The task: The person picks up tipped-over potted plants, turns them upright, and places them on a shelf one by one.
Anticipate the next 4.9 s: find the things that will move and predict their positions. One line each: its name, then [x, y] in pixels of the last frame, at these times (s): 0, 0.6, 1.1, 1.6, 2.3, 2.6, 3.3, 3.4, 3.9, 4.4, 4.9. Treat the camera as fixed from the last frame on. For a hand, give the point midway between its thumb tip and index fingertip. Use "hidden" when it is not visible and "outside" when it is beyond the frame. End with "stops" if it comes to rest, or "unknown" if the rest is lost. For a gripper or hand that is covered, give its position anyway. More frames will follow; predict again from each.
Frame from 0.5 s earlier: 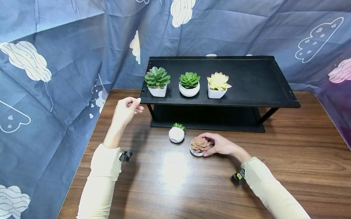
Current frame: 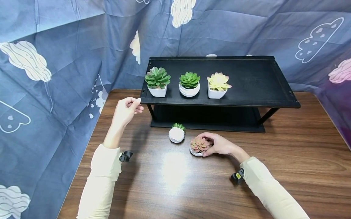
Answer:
pink succulent in round white pot: [199, 147] [199, 146] [202, 145] [205, 142] [219, 127] [227, 119] [243, 101] [244, 100] [246, 91] [246, 87] [245, 85]
right hand: [205, 147] [206, 147] [208, 146] [212, 142] [226, 128] [233, 121] [250, 103] [250, 102] [254, 95] [255, 91] [253, 89]

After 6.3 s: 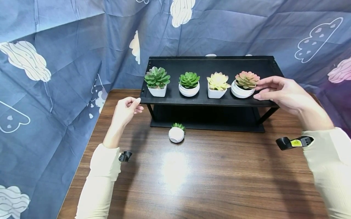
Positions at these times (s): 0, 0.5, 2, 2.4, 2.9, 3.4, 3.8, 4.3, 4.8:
right hand: [262, 91] [264, 98] [243, 122] [235, 124] [222, 129] [210, 133] [201, 136] [194, 136] [189, 134]

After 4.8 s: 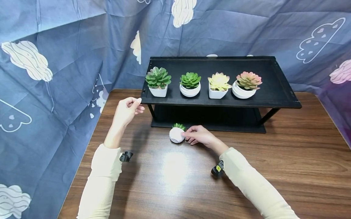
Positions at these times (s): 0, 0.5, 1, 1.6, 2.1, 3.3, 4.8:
green succulent in round white pot: [177, 133] [177, 133] [177, 133] [176, 135] [177, 138] [161, 135] [161, 135]
right hand: [189, 135] [187, 133] [186, 132] [186, 134] [187, 137] [189, 140] [172, 139]

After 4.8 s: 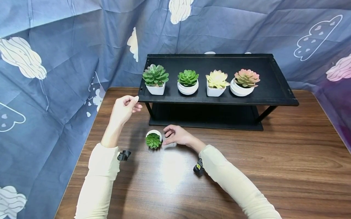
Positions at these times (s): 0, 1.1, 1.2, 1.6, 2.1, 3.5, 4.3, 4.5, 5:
green succulent in round white pot: [154, 140] [148, 136] [149, 136] [151, 137] [160, 136] [164, 138] [184, 130] [193, 125] [222, 112]
right hand: [170, 137] [158, 134] [157, 135] [158, 137] [167, 138] [171, 140] [187, 132] [196, 127] [226, 114]

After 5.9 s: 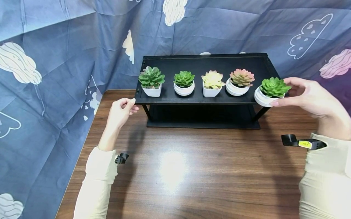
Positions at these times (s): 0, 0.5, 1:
green succulent in round white pot: [271, 92] [269, 85] [267, 83]
right hand: [282, 95] [278, 88] [275, 86]

